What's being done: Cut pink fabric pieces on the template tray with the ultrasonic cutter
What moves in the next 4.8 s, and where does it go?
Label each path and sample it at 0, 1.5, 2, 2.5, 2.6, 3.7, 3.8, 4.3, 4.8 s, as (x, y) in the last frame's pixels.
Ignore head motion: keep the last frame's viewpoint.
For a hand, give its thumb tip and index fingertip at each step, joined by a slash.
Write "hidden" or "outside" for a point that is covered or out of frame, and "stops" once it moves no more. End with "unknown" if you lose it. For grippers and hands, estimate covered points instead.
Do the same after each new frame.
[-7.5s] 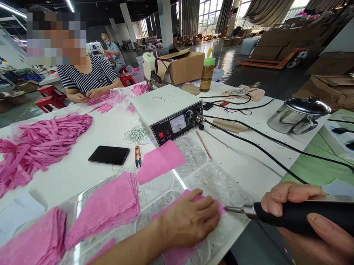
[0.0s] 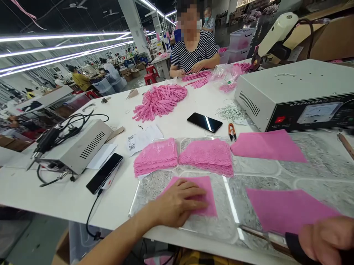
black handheld ultrasonic cutter: hidden hidden hidden hidden (161, 207) (163, 210) (162, 205) (160, 201) (167, 190)
left hand: (193, 209)/(207, 208) (195, 220)/(200, 204) (149, 206)/(165, 203) (148, 207)/(162, 207) (149, 208)/(163, 207) (148, 210)/(160, 210) (147, 211)/(159, 211) (147, 209)/(158, 211) (144, 210)/(156, 207)

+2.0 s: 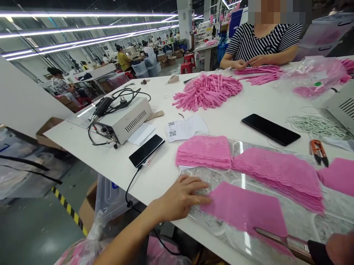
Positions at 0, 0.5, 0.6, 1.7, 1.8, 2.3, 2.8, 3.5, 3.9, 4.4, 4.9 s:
black handheld ultrasonic cutter: hidden hidden (252, 219) (247, 221) (248, 215) (241, 207) (258, 199) (291, 185) (290, 184) (282, 188) (276, 189)
left hand: (191, 198)/(210, 202) (188, 198)/(204, 205) (188, 199)/(204, 205) (187, 201)/(201, 207) (185, 201)/(201, 207) (189, 200)/(201, 207) (187, 200)/(202, 203) (233, 204)/(237, 204) (234, 204)/(237, 204) (210, 211)/(212, 203) (206, 213)/(210, 206)

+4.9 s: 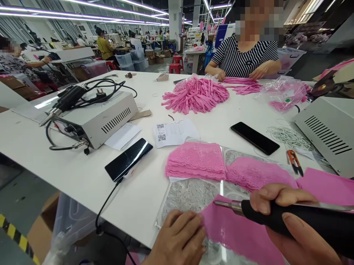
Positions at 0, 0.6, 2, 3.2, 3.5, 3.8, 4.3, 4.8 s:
black handheld ultrasonic cutter: (297, 222) (291, 226) outside outside outside outside outside outside
left hand: (205, 242)/(207, 230) (202, 245)/(204, 232) (226, 226)/(228, 212) (226, 225)/(227, 212) (223, 223)/(228, 211) (238, 231)/(240, 221) (264, 232)/(267, 221) (264, 233)/(273, 224)

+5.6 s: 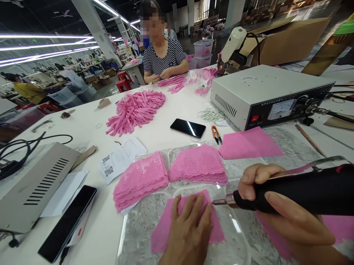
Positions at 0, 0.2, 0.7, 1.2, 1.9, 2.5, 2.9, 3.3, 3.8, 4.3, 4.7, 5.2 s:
black handheld ultrasonic cutter: (285, 195) (284, 196) (292, 199) (291, 204) outside outside outside outside outside outside outside outside
left hand: (210, 218)/(212, 206) (209, 218)/(211, 207) (212, 221)/(212, 207) (214, 225)/(213, 208) (227, 237)/(228, 221) (294, 257)/(274, 226) (298, 263)/(274, 225) outside/(275, 225) outside/(283, 252) outside/(283, 253) outside/(290, 264) outside/(292, 264)
right hand: (265, 188)/(262, 183) (257, 192)/(256, 188) (262, 194)/(262, 193) (265, 204)/(258, 200) outside (344, 182)/(336, 177) (336, 181)/(328, 176) (331, 182)/(328, 179) outside outside/(351, 193) outside outside

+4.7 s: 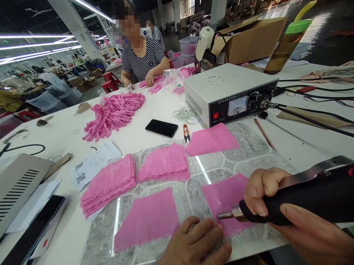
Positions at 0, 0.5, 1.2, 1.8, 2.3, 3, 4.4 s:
black handheld ultrasonic cutter: (292, 201) (294, 203) (319, 183) (342, 177) (306, 182) (322, 179) outside
left hand: outside/(227, 247) outside/(228, 246) (210, 215)/(211, 198) (216, 214)/(217, 197) (216, 214)/(216, 196) (217, 214)/(215, 196) (208, 210)/(212, 196)
right hand: (280, 200)/(275, 198) (277, 205)/(274, 206) (296, 174)/(292, 170) (339, 170)/(342, 164) (298, 175)/(298, 171) (319, 170)/(320, 167) (343, 166)/(341, 161)

